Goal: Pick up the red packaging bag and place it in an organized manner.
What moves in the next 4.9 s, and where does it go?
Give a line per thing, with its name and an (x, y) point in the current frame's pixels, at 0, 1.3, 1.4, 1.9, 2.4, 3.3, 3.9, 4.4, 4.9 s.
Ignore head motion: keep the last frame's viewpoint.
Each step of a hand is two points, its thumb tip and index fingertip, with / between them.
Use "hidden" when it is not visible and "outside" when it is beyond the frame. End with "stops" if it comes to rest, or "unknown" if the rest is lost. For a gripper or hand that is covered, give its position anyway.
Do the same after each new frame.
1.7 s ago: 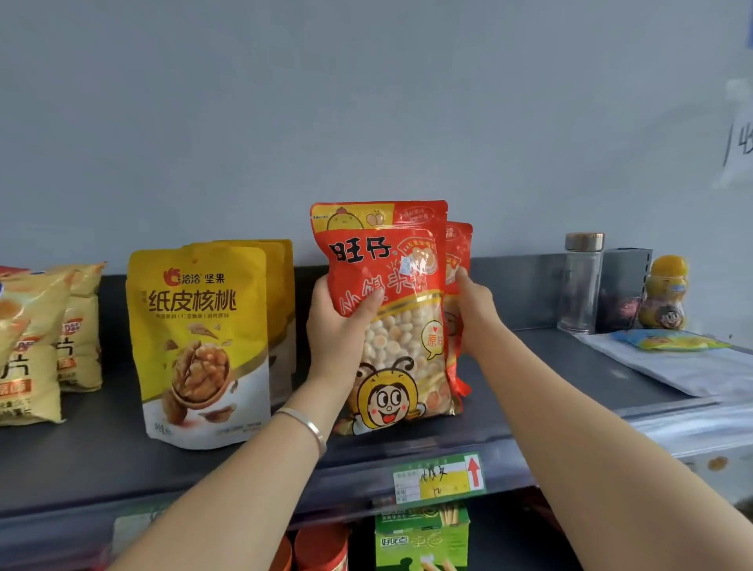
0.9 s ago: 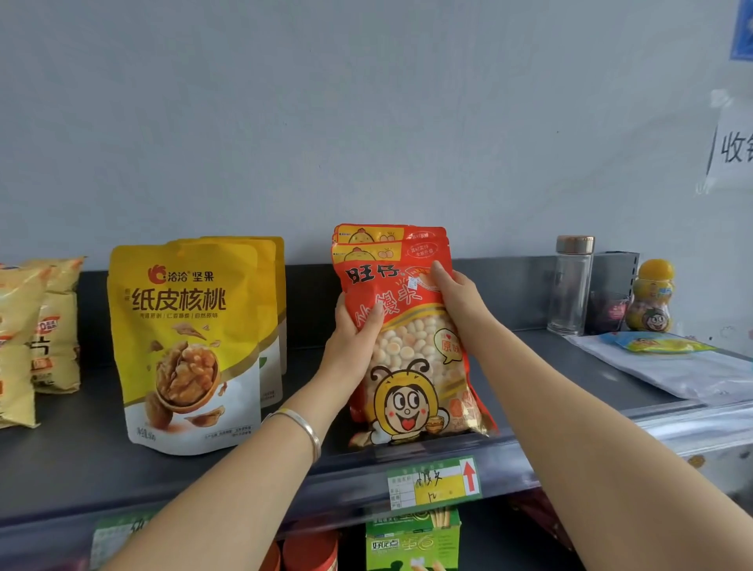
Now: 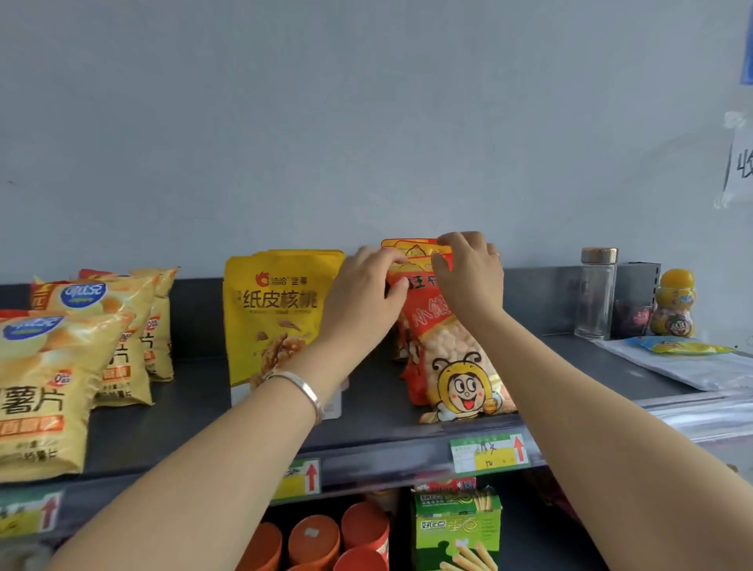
left hand: (402, 271)/(400, 254) outside outside outside outside outside outside outside outside
right hand: (439, 251)/(440, 238) outside outside outside outside outside outside outside outside

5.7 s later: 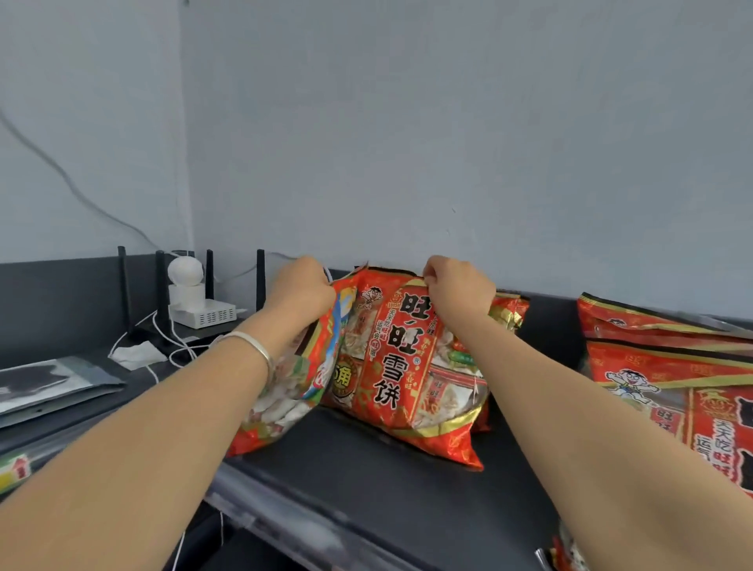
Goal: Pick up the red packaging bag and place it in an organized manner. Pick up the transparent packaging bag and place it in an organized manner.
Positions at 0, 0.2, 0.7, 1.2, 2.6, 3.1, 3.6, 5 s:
red rice cracker bag: (296, 367) (301, 369) (353, 386) (356, 384) (369, 386) stops
red rice cracker bag: (406, 359) (406, 355) (469, 365) stops
left hand: (309, 297)/(313, 296) (317, 296)/(326, 296) (351, 290)/(357, 267) (367, 331)/(339, 306) (624, 372)/(616, 333) outside/(752, 366) outside outside
right hand: (443, 272)/(430, 273) (433, 270)/(422, 270) (435, 292)/(424, 278) (409, 316)/(407, 305) (656, 313)/(645, 295) outside outside outside

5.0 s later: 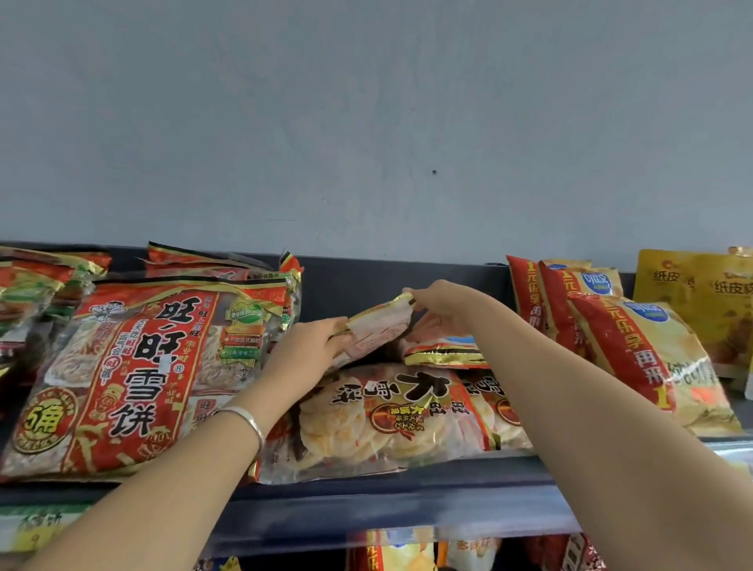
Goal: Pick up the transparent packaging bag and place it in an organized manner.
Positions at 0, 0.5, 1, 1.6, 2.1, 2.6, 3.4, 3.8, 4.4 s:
transparent rice cracker bag: (371, 330) (354, 341) (414, 247) (408, 232) (396, 281) (376, 282) (408, 271) (406, 251) (377, 264)
transparent rice cracker bag: (445, 347) (445, 347) (445, 347) (445, 347) (445, 347) (445, 347) (460, 330) (443, 308) (431, 307)
left hand: (352, 327)/(350, 315) (337, 303)/(334, 306) (379, 268)/(364, 278) (367, 258)/(342, 232) (358, 288)/(345, 280) (360, 301)/(314, 277) (388, 295)/(358, 280) (378, 289)/(375, 289) (405, 284)/(373, 257)
right hand: (401, 304)/(412, 314) (376, 303)/(378, 286) (443, 251)/(438, 231) (434, 256)/(444, 235) (427, 286)/(432, 284) (435, 296)/(445, 290) (457, 307)/(457, 298) (457, 265)/(453, 253) (430, 260)/(427, 245)

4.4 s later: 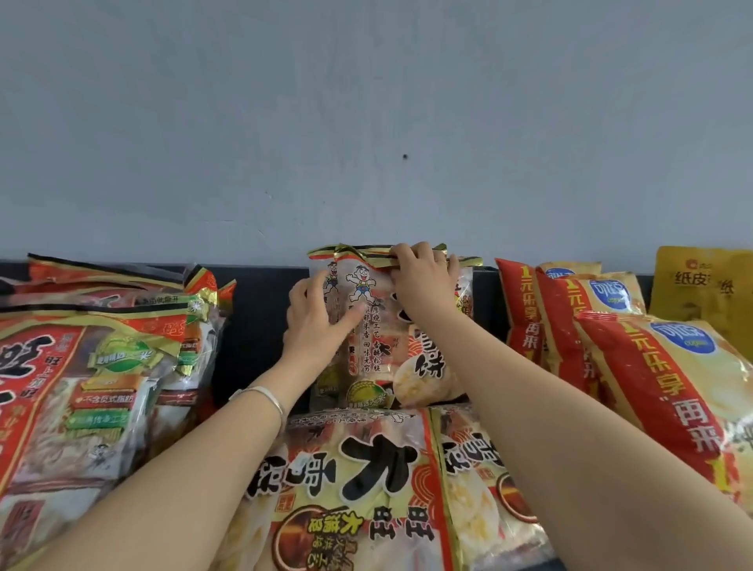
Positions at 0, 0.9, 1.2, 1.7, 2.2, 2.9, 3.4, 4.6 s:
transparent rice cracker bag: (398, 330) (380, 326) (377, 329) (436, 327) stops
transparent rice cracker bag: (341, 494) (341, 494) (341, 494) (341, 494) (329, 512) (361, 408) (347, 340) (383, 344)
left hand: (364, 301)/(325, 266) (344, 303)/(301, 293) (331, 307)/(275, 266) (345, 376)/(329, 331) (304, 459)/(293, 435) (300, 411)/(251, 330) (290, 339)/(215, 256) (358, 350)/(319, 329)
right hand: (399, 268)/(396, 248) (425, 303)/(446, 319) (441, 290)/(471, 289) (438, 366)/(453, 351) (385, 433)/(410, 437) (426, 290)/(381, 251) (428, 199)/(386, 203) (459, 388)/(464, 380)

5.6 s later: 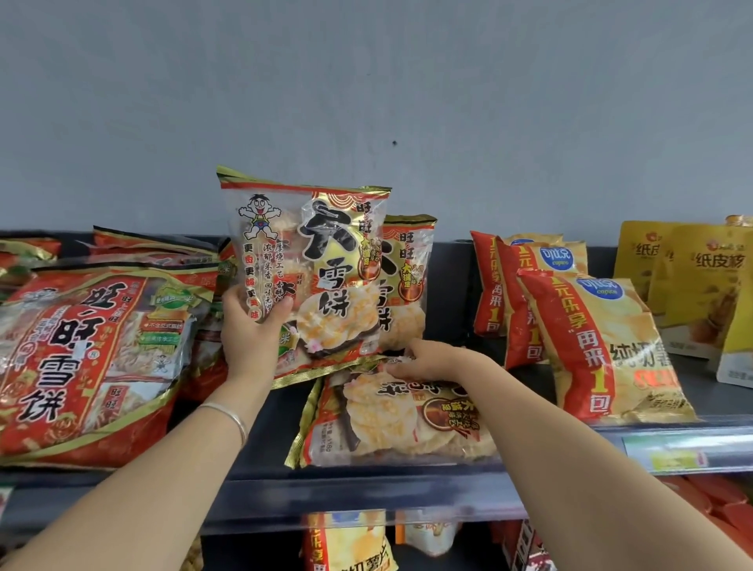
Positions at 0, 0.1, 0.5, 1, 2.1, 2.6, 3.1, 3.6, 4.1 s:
transparent rice cracker bag: (308, 277) (306, 282) (297, 275) (340, 266) (302, 234) (345, 228) (328, 300) (309, 312) (365, 239)
transparent rice cracker bag: (398, 414) (397, 416) (395, 418) (403, 424) (397, 378) (456, 345) (455, 321) (379, 337) (378, 347)
left hand: (289, 296)/(251, 283) (288, 298)/(252, 287) (285, 295)/(249, 284) (320, 291)/(280, 274) (271, 264)/(236, 252) (317, 252)/(280, 237) (323, 307)/(309, 301) (305, 284)/(321, 297) (328, 294)/(329, 283)
right hand: (378, 367)/(404, 353) (380, 370)/(406, 359) (410, 344)/(400, 351) (441, 365)/(448, 345) (489, 303)/(499, 297) (508, 251)/(496, 217) (496, 218)/(476, 205) (415, 244)/(399, 239) (430, 264)/(466, 258)

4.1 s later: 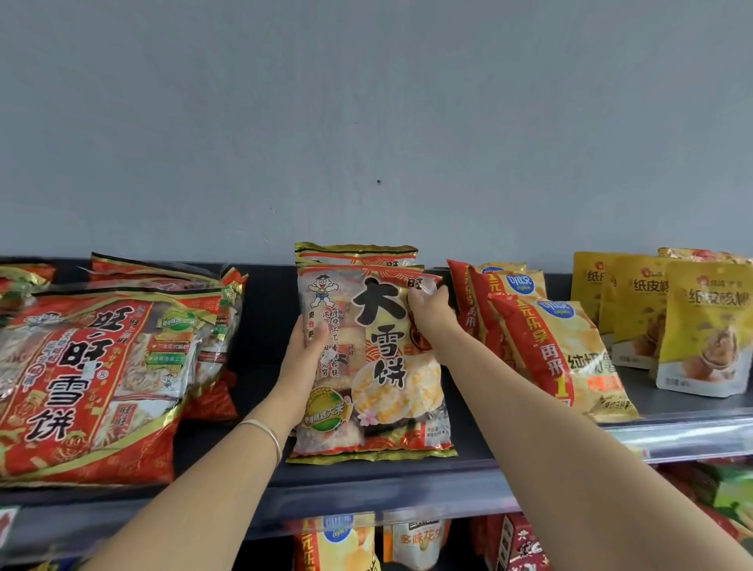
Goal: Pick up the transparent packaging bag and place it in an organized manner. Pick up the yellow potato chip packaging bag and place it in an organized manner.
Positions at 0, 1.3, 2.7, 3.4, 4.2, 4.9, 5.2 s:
transparent rice cracker bag: (372, 363) (351, 349) stops
yellow potato chip bag: (567, 357) (567, 357) (559, 365) (576, 363) stops
yellow potato chip bag: (508, 292) (508, 292) (533, 294) (544, 295) (516, 292) (528, 293) (532, 291)
yellow potato chip bag: (466, 285) (466, 285) (466, 285) (480, 272) (462, 275) (467, 278) (473, 275)
left hand: (326, 316)/(324, 306) (442, 323)/(437, 292) (528, 292)/(513, 305) (531, 289)/(546, 307) (492, 265)/(475, 264) (505, 261)/(464, 259) (504, 261)/(494, 262)
right hand: (414, 288)/(445, 283) (487, 313)/(492, 286) (587, 287)/(554, 310) (586, 285)/(569, 306) (530, 268)/(522, 257) (517, 270)/(515, 271) (515, 269)/(518, 272)

